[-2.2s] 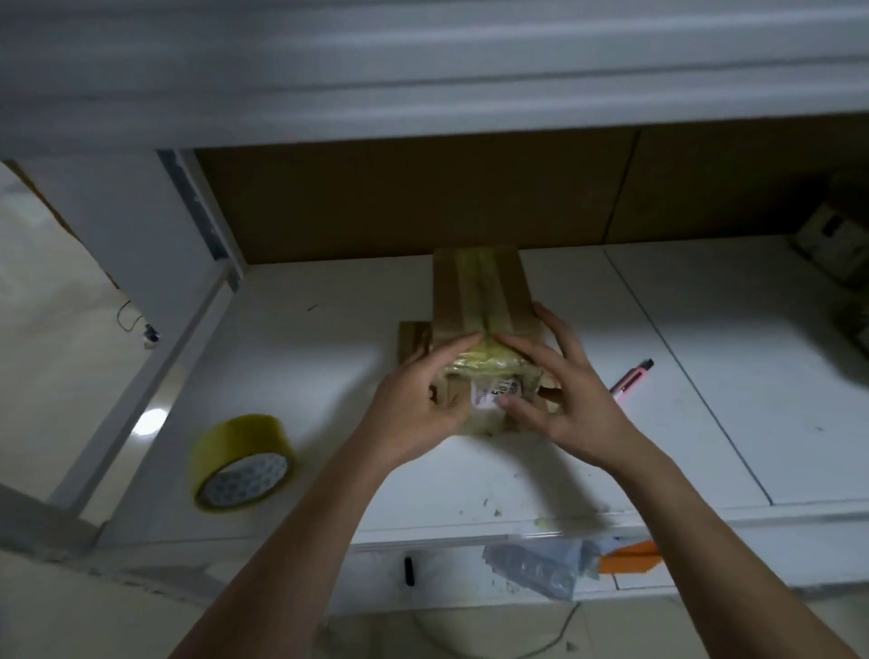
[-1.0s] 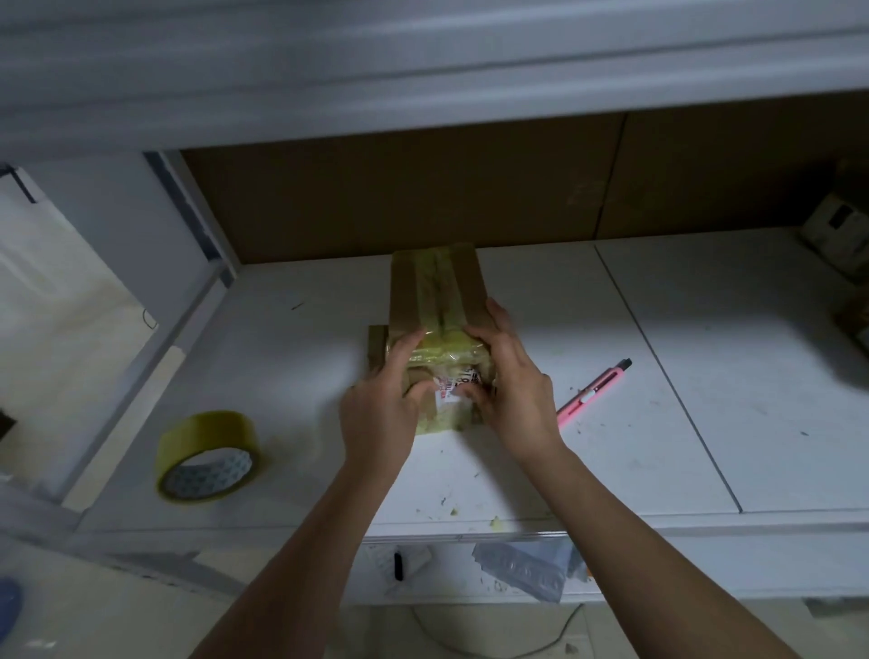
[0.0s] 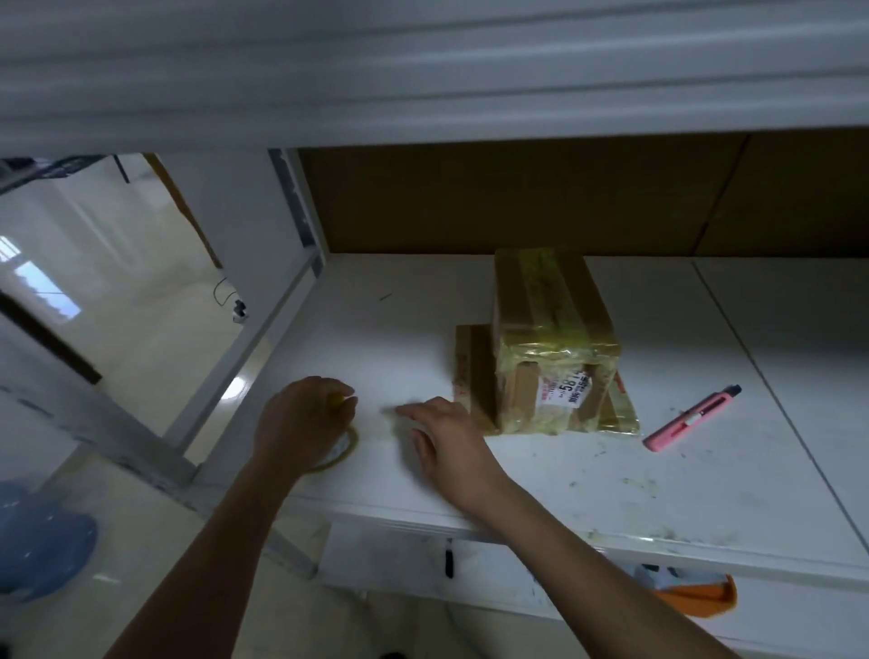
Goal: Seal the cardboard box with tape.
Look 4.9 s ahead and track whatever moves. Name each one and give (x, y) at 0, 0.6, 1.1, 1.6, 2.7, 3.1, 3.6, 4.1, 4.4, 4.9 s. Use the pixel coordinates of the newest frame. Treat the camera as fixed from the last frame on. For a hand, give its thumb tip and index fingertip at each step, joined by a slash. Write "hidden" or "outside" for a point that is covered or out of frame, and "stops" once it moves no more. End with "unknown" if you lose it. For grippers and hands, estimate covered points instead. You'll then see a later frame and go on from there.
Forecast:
yellow tape roll: (330, 438) (329, 427) (305, 383) (441, 367) (483, 367) (474, 366) (470, 369) (478, 380) (481, 384) (493, 397)
left hand: (351, 393)/(347, 394) (360, 404)/(349, 386) (331, 386)/(313, 335) (483, 382)/(466, 329) (507, 371)/(486, 324) (514, 369)/(484, 329) (502, 368)/(492, 335) (505, 374)/(496, 342) (513, 376)/(501, 343) (498, 354)/(513, 345)
right hand: (418, 428)/(394, 403) (395, 417)/(388, 415) (401, 342)/(395, 345) (600, 326)/(630, 315) (653, 326)/(680, 327) (660, 322)/(689, 325) (636, 340)/(658, 342) (610, 343)/(623, 348) (631, 370)/(630, 336) (585, 335)/(577, 310)

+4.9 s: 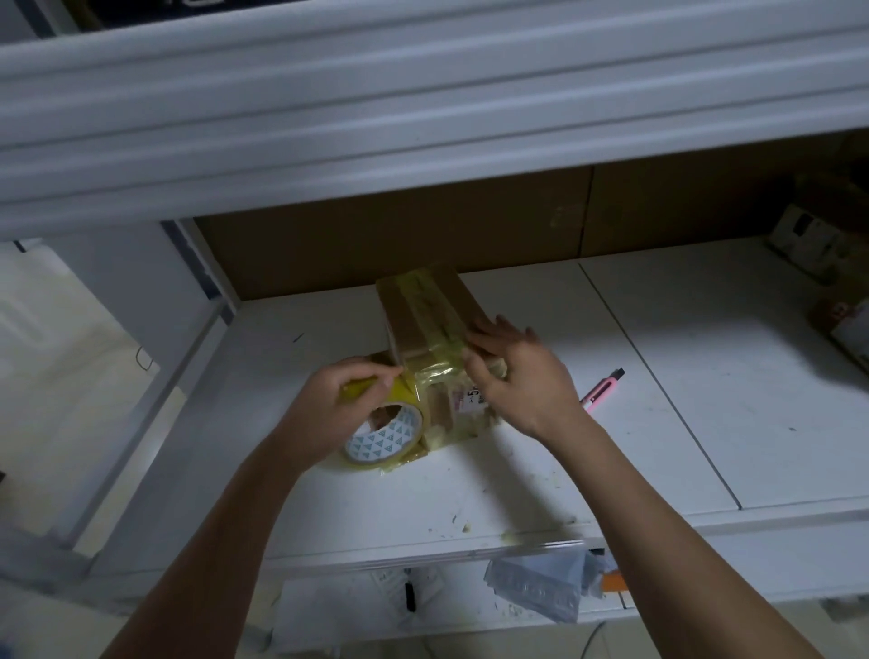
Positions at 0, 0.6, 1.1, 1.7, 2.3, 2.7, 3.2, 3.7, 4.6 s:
taped cardboard box: (437, 353) (428, 354) (424, 347) (419, 349) (424, 356) stops
yellow tape roll: (382, 423) (367, 463) (372, 450) (359, 457) (361, 449) (364, 454) (365, 460) (366, 463) (354, 477)
pink utility knife: (600, 391) (600, 391) (600, 391) (600, 391) (600, 391) (575, 428) (518, 379) (434, 416) (558, 435)
left hand: (389, 379)/(403, 368) (398, 399)/(393, 403) (368, 412)/(382, 408) (386, 391)/(383, 405) (383, 393)/(387, 397) (379, 393)/(380, 398) (370, 395)/(374, 401) (370, 399)/(373, 405) (379, 420)/(377, 425)
right hand: (463, 348)/(459, 325) (449, 343)/(438, 346) (379, 382)/(445, 354) (393, 380)/(443, 352) (430, 360)/(440, 333) (567, 422)/(576, 399) (489, 364)/(474, 354) (411, 406)/(419, 412) (561, 447)/(559, 405)

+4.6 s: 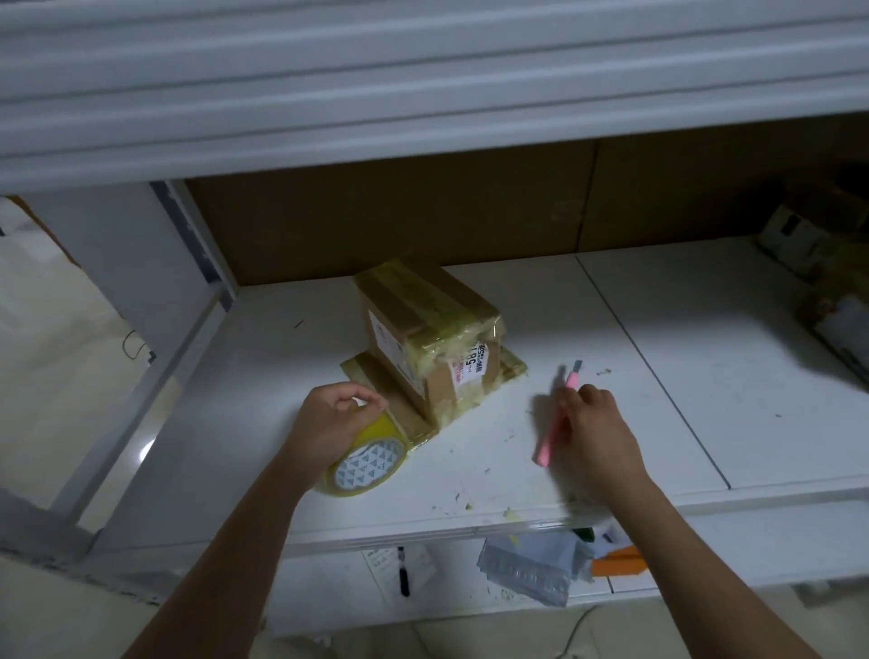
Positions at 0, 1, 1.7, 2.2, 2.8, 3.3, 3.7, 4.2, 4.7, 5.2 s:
yellow tape roll: (363, 454) (283, 449) (210, 462) stops
left hand: (385, 400)/(384, 405) (282, 423)/(253, 457) (253, 410)/(233, 423) (378, 353)/(386, 320) (443, 370)/(442, 338) (414, 373)/(437, 339) (413, 373)/(440, 342) (399, 387)/(431, 349) (409, 384)/(426, 351) (418, 381)/(426, 348)
right hand: (560, 431)/(558, 391) (330, 414)/(340, 435) (302, 434)/(312, 376) (482, 304)/(472, 285) (446, 377)/(469, 334) (463, 362)/(468, 341) (474, 362)/(467, 341) (500, 374)/(467, 337) (495, 381)/(466, 337) (478, 372)/(469, 334)

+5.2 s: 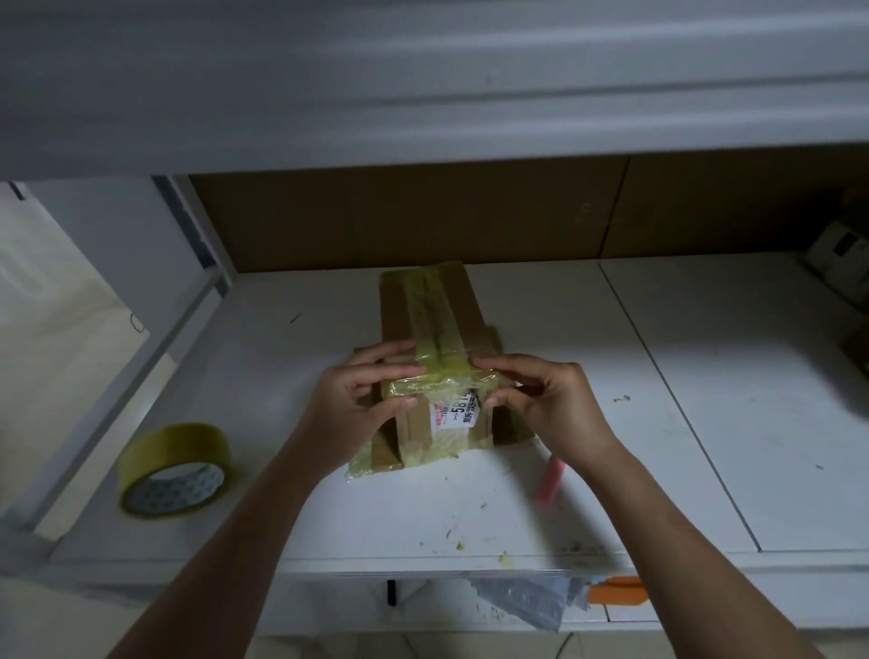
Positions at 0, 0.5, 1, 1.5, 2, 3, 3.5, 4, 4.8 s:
taped cardboard box: (437, 364) (435, 362) (433, 362) (430, 373) (415, 380) (440, 362) stops
yellow tape roll: (174, 470) (174, 470) (174, 470) (174, 470) (174, 470) (174, 470) (174, 470) (174, 470) (192, 476)
left hand: (413, 404)/(424, 369) (408, 409)/(423, 368) (413, 397)/(419, 360) (401, 363)/(411, 353) (364, 346)/(349, 332) (397, 394)/(394, 355) (398, 383)/(397, 365) (396, 395)/(398, 370) (225, 389)/(222, 370)
right hand: (481, 399)/(474, 356) (488, 398)/(477, 359) (478, 383)/(484, 368) (475, 367)/(483, 373) (484, 366)/(497, 358) (468, 389)/(464, 355) (480, 389)/(465, 354) (480, 393)/(472, 356) (390, 404)/(372, 358)

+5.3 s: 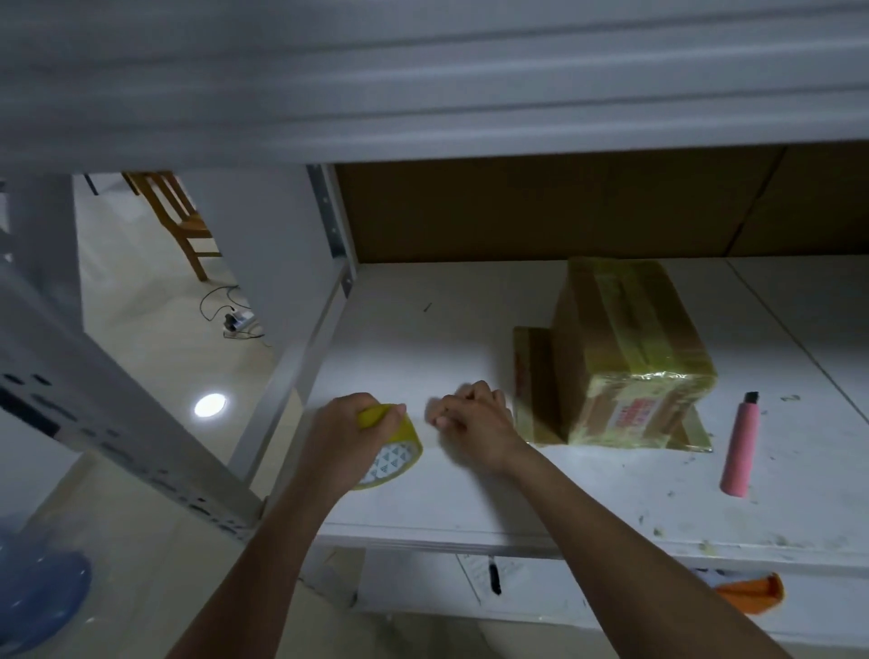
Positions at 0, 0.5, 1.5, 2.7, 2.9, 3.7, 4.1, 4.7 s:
taped cardboard box: (627, 353) (627, 353) (627, 353) (627, 353) (644, 345) (643, 349) stops
yellow tape roll: (384, 446) (377, 420) (574, 389) (646, 438) (651, 439) (601, 458) (594, 456) (609, 464)
pink utility knife: (741, 444) (741, 444) (741, 444) (741, 444) (741, 444) (741, 444) (747, 453) (793, 426)
left hand: (398, 401)/(383, 426) (387, 384)/(359, 413) (592, 338)/(534, 355) (628, 362)/(629, 386) (631, 368)/(632, 381) (580, 391)/(583, 402) (576, 389)/(575, 402) (581, 388)/(591, 404)
right hand: (441, 419)/(425, 426) (465, 376)/(456, 377) (735, 350)/(761, 329) (776, 348)/(745, 311) (698, 384)/(682, 332) (678, 376)/(667, 358) (756, 448)/(728, 421) (725, 380)/(716, 350)

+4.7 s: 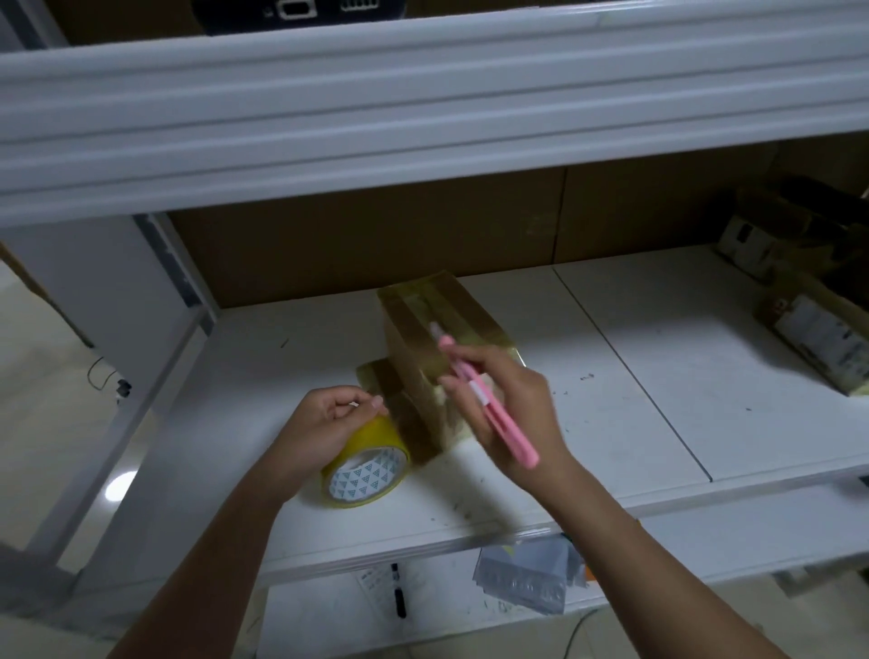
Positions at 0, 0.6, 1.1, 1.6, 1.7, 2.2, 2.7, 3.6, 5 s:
taped cardboard box: (437, 353) (437, 353) (437, 353) (437, 353) (437, 353) (437, 353) (437, 353) (441, 355) (453, 360)
yellow tape roll: (365, 462) (360, 464) (334, 462) (339, 465) (335, 467) (298, 476) (175, 494) (190, 480) (190, 480)
pink utility knife: (489, 401) (465, 436) (525, 429) (551, 443) (560, 432) stops
left hand: (379, 398)/(387, 411) (380, 400)/(387, 416) (364, 414)/(366, 428) (365, 413)/(366, 432) (359, 418)/(363, 437) (297, 432)/(290, 396) (221, 448)/(198, 458) (395, 333)/(406, 388) (460, 394)/(458, 354)
right hand: (446, 372)/(447, 348) (443, 424)/(438, 430) (467, 393)/(454, 393) (586, 426)/(580, 401) (550, 434)/(535, 416) (353, 432)/(358, 454) (280, 431)/(297, 452) (500, 326)/(486, 314) (478, 380)/(486, 353)

